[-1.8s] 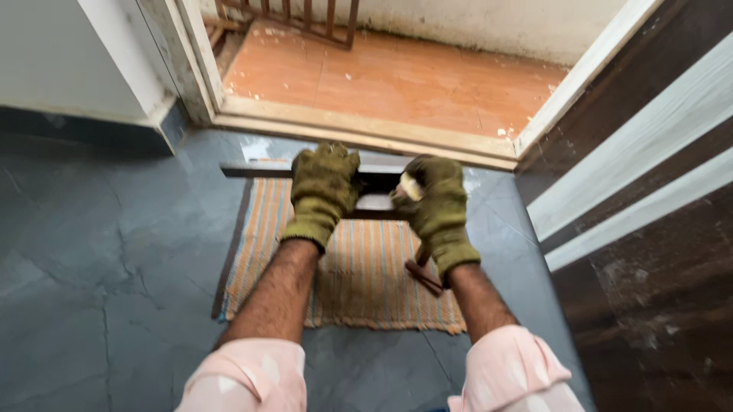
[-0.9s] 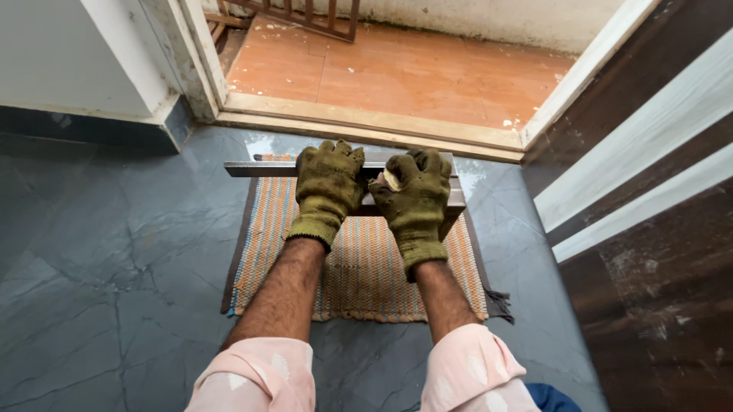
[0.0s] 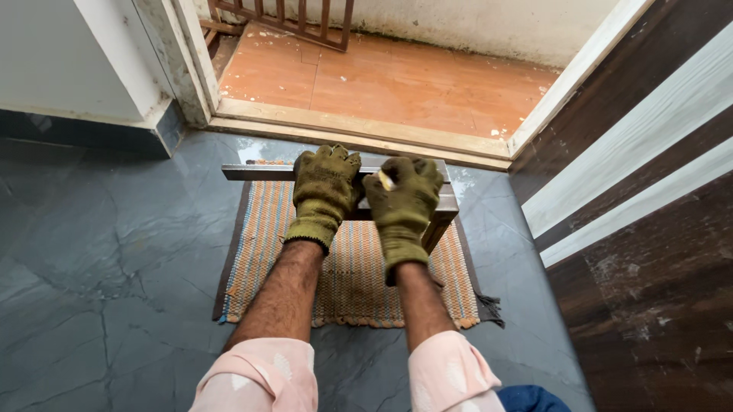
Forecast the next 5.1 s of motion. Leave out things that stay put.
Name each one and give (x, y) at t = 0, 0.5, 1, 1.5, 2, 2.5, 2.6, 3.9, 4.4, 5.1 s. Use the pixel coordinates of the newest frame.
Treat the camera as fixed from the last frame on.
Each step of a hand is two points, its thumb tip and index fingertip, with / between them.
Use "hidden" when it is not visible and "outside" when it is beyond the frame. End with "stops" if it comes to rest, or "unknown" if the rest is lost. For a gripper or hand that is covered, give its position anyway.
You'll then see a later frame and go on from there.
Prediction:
long dark metal bar: (332, 174) (329, 173) (332, 176) (332, 177) (331, 175) (327, 170) (325, 173) (312, 176) stops
round yellow and brown sanding pad: (385, 181) (368, 183) (394, 186) (384, 189) (376, 190) (481, 189) (478, 189) (409, 179) (416, 174) (400, 179)
left hand: (358, 184)/(355, 162) (358, 194)/(354, 160) (361, 190)/(353, 162) (358, 190)/(351, 165) (354, 189)/(354, 167) (375, 188)/(361, 159) (393, 190)/(377, 159) (381, 185)/(386, 156) stops
right hand: (372, 180)/(379, 170) (371, 181)/(383, 167) (378, 181)/(387, 172) (381, 184)/(391, 175) (375, 188)/(385, 174) (506, 172)/(486, 172) (500, 168)/(481, 170) (406, 182)/(420, 169) (404, 182)/(416, 166) (391, 186)/(406, 160)

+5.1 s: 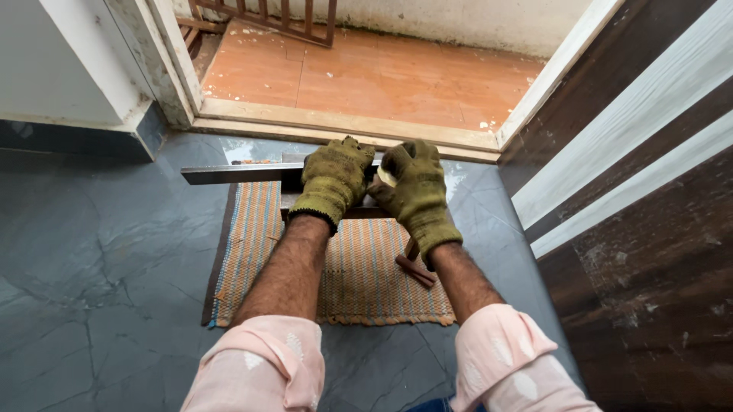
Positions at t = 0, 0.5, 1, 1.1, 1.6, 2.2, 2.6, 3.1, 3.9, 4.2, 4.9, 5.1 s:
round yellow and brown sanding pad: (385, 177) (390, 176) (389, 177) (387, 178) (441, 146) (404, 174) (397, 171) (414, 149) (411, 141) (415, 138) (399, 143) (380, 141)
left hand: (362, 180)/(370, 150) (366, 182)/(367, 152) (363, 182)/(368, 153) (366, 183)/(372, 151) (370, 185)/(367, 155) (366, 173)/(369, 151) (364, 184)/(369, 154) (372, 182)/(366, 154) (383, 179)/(364, 154) (387, 183)/(363, 160) stops
right hand: (377, 185)/(391, 157) (389, 184)/(397, 168) (382, 181)/(390, 163) (387, 185)/(390, 163) (432, 129)/(433, 127) (392, 175)/(401, 163) (397, 174)/(400, 156) (403, 129)/(406, 122) (412, 135)/(412, 118) (421, 123)/(416, 112) (383, 126)/(386, 121) (377, 128)/(379, 123)

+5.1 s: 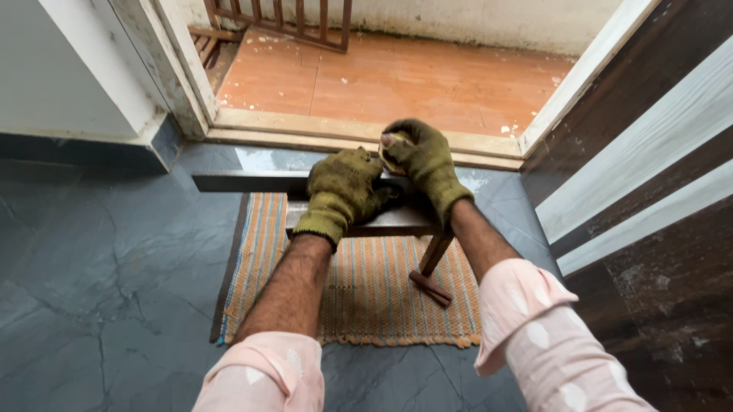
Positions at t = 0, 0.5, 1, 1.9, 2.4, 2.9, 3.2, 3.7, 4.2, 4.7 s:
round yellow and brown sanding pad: (394, 152) (415, 158) (392, 154) (393, 151) (404, 150) (398, 154) (406, 155) (385, 178) (387, 184) (387, 192)
left hand: (400, 197)/(375, 174) (396, 200)/(368, 178) (398, 198)/(367, 173) (395, 201)/(359, 180) (398, 201)/(359, 181) (399, 201)/(363, 177) (397, 203)/(360, 181) (374, 186)/(365, 173) (377, 198)/(362, 174) (369, 187)/(364, 161)
right hand: (390, 138)/(393, 133) (400, 138)/(404, 131) (388, 140)/(395, 130) (391, 143)/(401, 130) (394, 145)/(395, 136) (398, 140)/(400, 136) (403, 139)/(408, 135) (376, 182)/(386, 153) (372, 198)/(388, 161) (374, 198)/(389, 161)

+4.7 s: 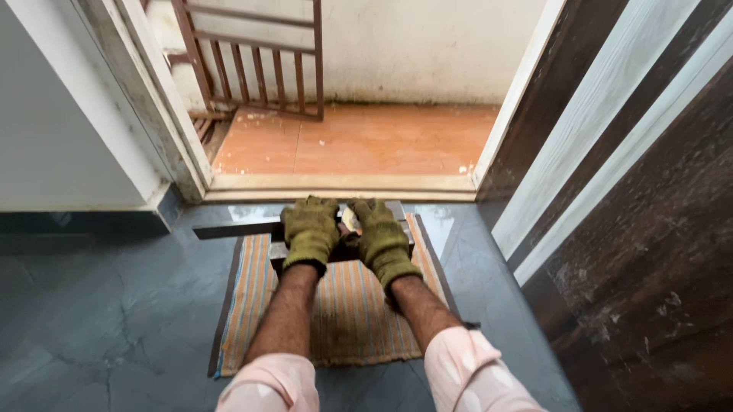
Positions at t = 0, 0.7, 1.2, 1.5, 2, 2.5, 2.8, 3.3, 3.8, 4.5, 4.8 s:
round yellow and brown sanding pad: (350, 221) (352, 216) (349, 211) (356, 213) (350, 213) stops
right hand: (341, 226)/(350, 196) (339, 220)/(355, 194) (341, 223)/(371, 200) (350, 224)/(381, 197) (345, 220)/(355, 196) stops

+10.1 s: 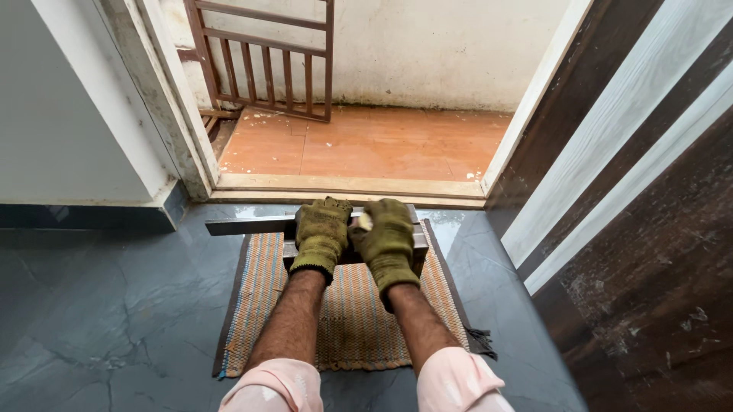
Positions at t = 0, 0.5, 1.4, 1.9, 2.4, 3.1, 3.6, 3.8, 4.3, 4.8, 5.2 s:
round yellow and brown sanding pad: (363, 223) (364, 223) (380, 219) (364, 225) (387, 222) (359, 229) (369, 219) (369, 221) (374, 217) (362, 218) (359, 221)
left hand: (345, 226)/(337, 211) (353, 226)/(343, 209) (345, 228)/(343, 208) (348, 232)/(343, 207) (345, 231)/(344, 210) (348, 234)/(341, 213) (348, 234)/(335, 213) (353, 235)/(335, 211) (339, 231)/(320, 213) (325, 229)/(309, 210) (331, 227)/(317, 207)
right hand: (356, 224)/(367, 210) (362, 227)/(367, 206) (370, 225)/(378, 210) (365, 226)/(372, 209) (378, 229)/(381, 212) (364, 230)/(367, 214) (360, 231)/(365, 208) (366, 229)/(370, 207) (368, 219)/(377, 205) (360, 217)/(366, 201) (352, 215)/(360, 201)

